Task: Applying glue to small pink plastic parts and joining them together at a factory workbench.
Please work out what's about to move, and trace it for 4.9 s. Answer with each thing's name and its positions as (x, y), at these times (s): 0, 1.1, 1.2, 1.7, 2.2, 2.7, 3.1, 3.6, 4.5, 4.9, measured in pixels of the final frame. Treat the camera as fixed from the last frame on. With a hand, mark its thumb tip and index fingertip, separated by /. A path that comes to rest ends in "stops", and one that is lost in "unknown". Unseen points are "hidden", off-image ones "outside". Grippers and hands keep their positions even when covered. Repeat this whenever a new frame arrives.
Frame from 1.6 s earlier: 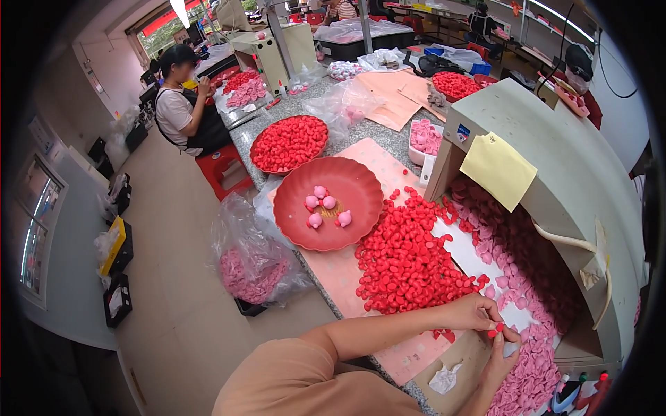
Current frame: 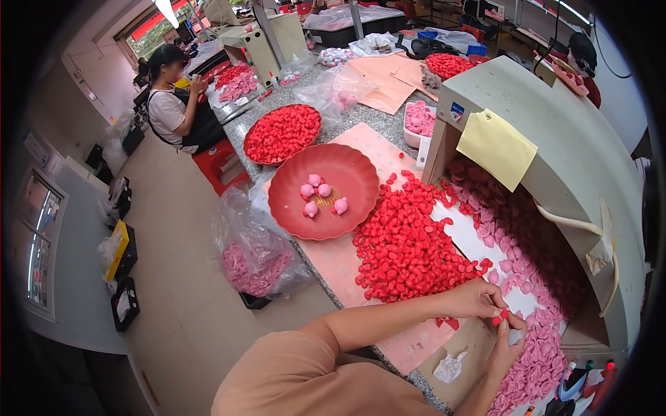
small translucent glue bottle: (514, 336) (510, 339) (504, 338) (506, 338) (496, 338) (491, 335) (477, 282) (473, 259) (510, 321) (507, 323)
round pink plastic assembly with red base: (502, 316) (530, 321) (527, 321) (527, 322) (524, 313) (502, 263) (469, 240) (447, 230) (516, 295) (529, 322)
left hand: (497, 315)/(501, 311) (496, 317)/(507, 303) (494, 321)/(507, 303) (496, 312)/(508, 293) (494, 287)/(505, 290) (470, 232)/(489, 248) (453, 211)/(467, 221) (453, 209)/(468, 218) (498, 278)/(509, 266) (495, 295)/(504, 285)
right hand: (505, 322)/(507, 316) (503, 323)/(515, 314) (499, 322)/(511, 312) (502, 323)/(514, 312) (493, 327)/(509, 314) (492, 317)/(500, 305) (484, 275)/(481, 247) (479, 256)/(473, 229) (497, 305)/(515, 292) (499, 311)/(514, 298)

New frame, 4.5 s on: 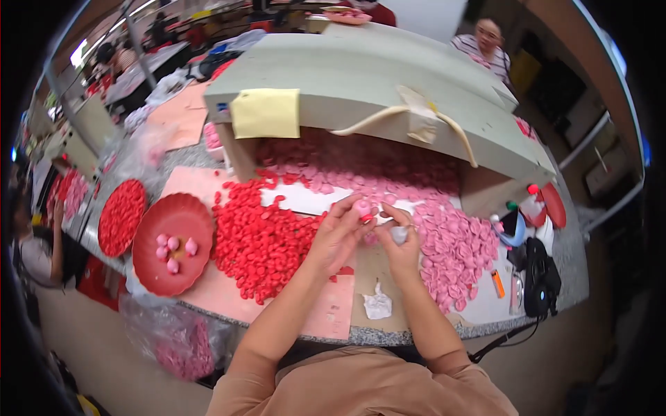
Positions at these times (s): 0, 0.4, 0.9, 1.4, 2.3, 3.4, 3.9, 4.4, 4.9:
small translucent glue bottle: (399, 234) (397, 237) (392, 239) (391, 244) (402, 241) (423, 240) (437, 239) (424, 238) (410, 245)
round pink plastic assembly with red base: (362, 210) (369, 223) (362, 225) (366, 228) (389, 225) (189, 268) stops
left hand: (354, 210)/(360, 194) (367, 224)/(370, 211) (358, 224)/(364, 212) (361, 225)/(368, 211) (379, 225)/(383, 217) (410, 396)/(436, 385) (374, 218)/(374, 205) (319, 197)/(332, 195) (378, 248)/(383, 235)
right hand: (376, 230)/(384, 209) (379, 233)/(386, 215) (375, 236)/(380, 215) (378, 238)/(386, 218) (382, 235)/(394, 212) (412, 229)/(406, 215) (426, 226)/(421, 216) (412, 226)/(405, 223) (403, 237)/(397, 235)

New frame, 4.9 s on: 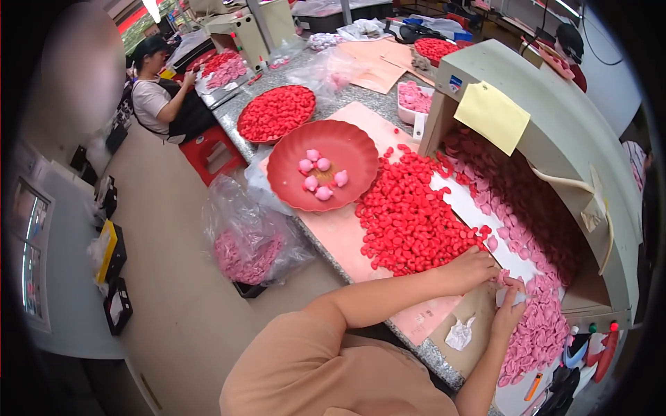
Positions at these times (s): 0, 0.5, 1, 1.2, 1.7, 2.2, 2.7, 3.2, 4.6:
small translucent glue bottle: (510, 297) (522, 289) (523, 293) (514, 294) (468, 283) (506, 290) (509, 284) stops
pink plastic half shell: hidden hidden hidden (479, 230) (468, 198) (493, 243) (484, 262) (486, 256) hidden
small red plastic piece: hidden hidden hidden hidden hidden (490, 272) (500, 266) (504, 268) (498, 267)
left hand: (487, 282)/(497, 274) (507, 254)/(505, 251) (490, 229)/(498, 223) (479, 217)/(491, 215) (460, 188)/(472, 185) (491, 240)/(490, 253) (495, 268)/(497, 270) (488, 250)/(493, 250) (496, 262)/(502, 251)
right hand: (510, 287)/(506, 282) (518, 281)/(522, 278) (509, 283)/(510, 284) (503, 288)/(510, 280) (456, 283)/(463, 275) (487, 279)/(494, 273) (498, 272)/(496, 266) (506, 273)/(503, 264) (498, 274)/(498, 264)

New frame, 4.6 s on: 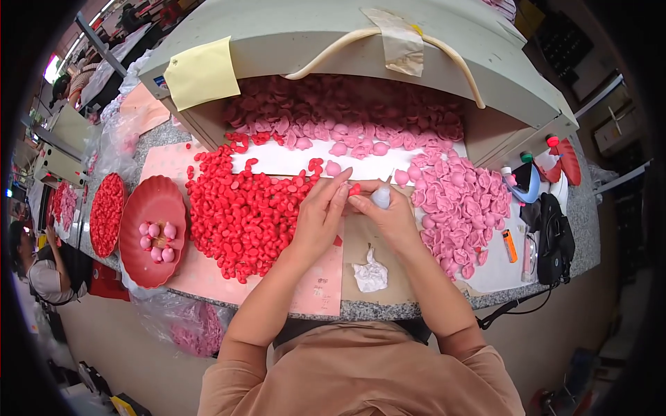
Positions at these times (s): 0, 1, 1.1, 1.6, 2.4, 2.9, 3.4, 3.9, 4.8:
small translucent glue bottle: (382, 196) (374, 203) (372, 208) (374, 204) (372, 205) (372, 202) (376, 200) (400, 179) (401, 187)
pink plastic half shell: hidden (344, 192) (342, 193) (349, 197) (346, 198) (349, 190) (325, 172) (342, 181) (348, 193)
small red plastic piece: (355, 189) (352, 193) (350, 196) (355, 199) (355, 200) (352, 201) (327, 183) (332, 187) (337, 191)
left hand: (344, 190)/(346, 171) (338, 195)/(345, 183) (337, 194)/(344, 182) (340, 196)/(353, 191) (337, 193)/(355, 194) (343, 204)/(347, 178) (319, 179)/(321, 157) (316, 179)/(337, 168) (328, 183)/(349, 181)
right hand: (358, 197)/(354, 186) (352, 199)/(342, 195) (350, 200)/(343, 195) (351, 207)/(347, 200) (349, 203)/(344, 198) (361, 188)/(350, 193) (350, 200)/(348, 199) (397, 185)/(396, 183) (389, 189)/(399, 187)

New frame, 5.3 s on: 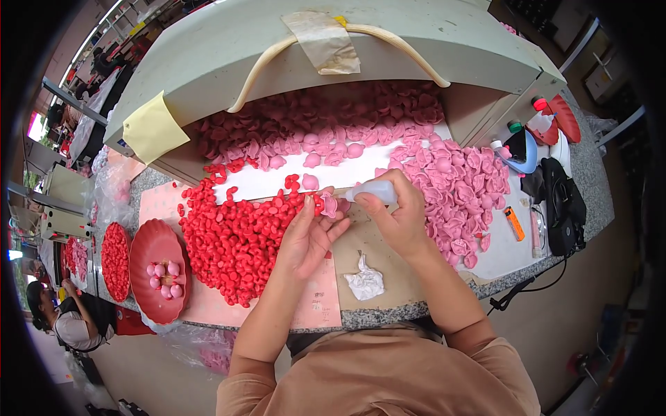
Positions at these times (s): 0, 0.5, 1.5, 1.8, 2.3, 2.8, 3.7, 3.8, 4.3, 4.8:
pink plastic half shell: (329, 205) (328, 206) (327, 205) (325, 204) (323, 201) (324, 195) (319, 190) stops
left hand: (306, 199)/(328, 192) (306, 198)/(331, 197) (303, 198)/(327, 197) (302, 198)/(325, 191) (300, 198)/(319, 192) (306, 200)/(317, 182) (308, 200)/(312, 178) stops

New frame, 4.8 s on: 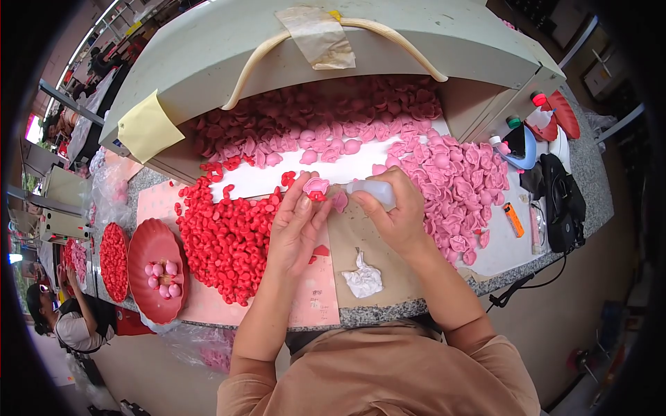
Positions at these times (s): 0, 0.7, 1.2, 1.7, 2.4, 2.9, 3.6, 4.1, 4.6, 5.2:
small translucent glue bottle: (371, 194) (368, 197) (375, 185) (373, 184) (374, 181) (368, 183) (384, 178) (472, 190) (424, 233) (397, 244)
pink plastic half shell: (315, 186) (314, 184) (310, 182) (310, 182) (320, 198) (320, 198) (265, 185) (253, 185) (274, 184) (291, 193)
small red plastic piece: (316, 196) (314, 194) (311, 193) (311, 192) (309, 203) (310, 203) (253, 192) (241, 192) (262, 191) (279, 199)
pink plastic half shell: hidden hidden hidden hidden hidden hidden hidden hidden (415, 210) (373, 237)
left hand: (307, 199)/(308, 175) (304, 197)/(304, 174) (301, 197)/(303, 173) (300, 196)/(302, 173) (299, 198)/(316, 178) (299, 197)/(317, 179) (238, 194)/(261, 168) (229, 194)/(250, 167) (248, 190)/(276, 171) (261, 198)/(285, 169)

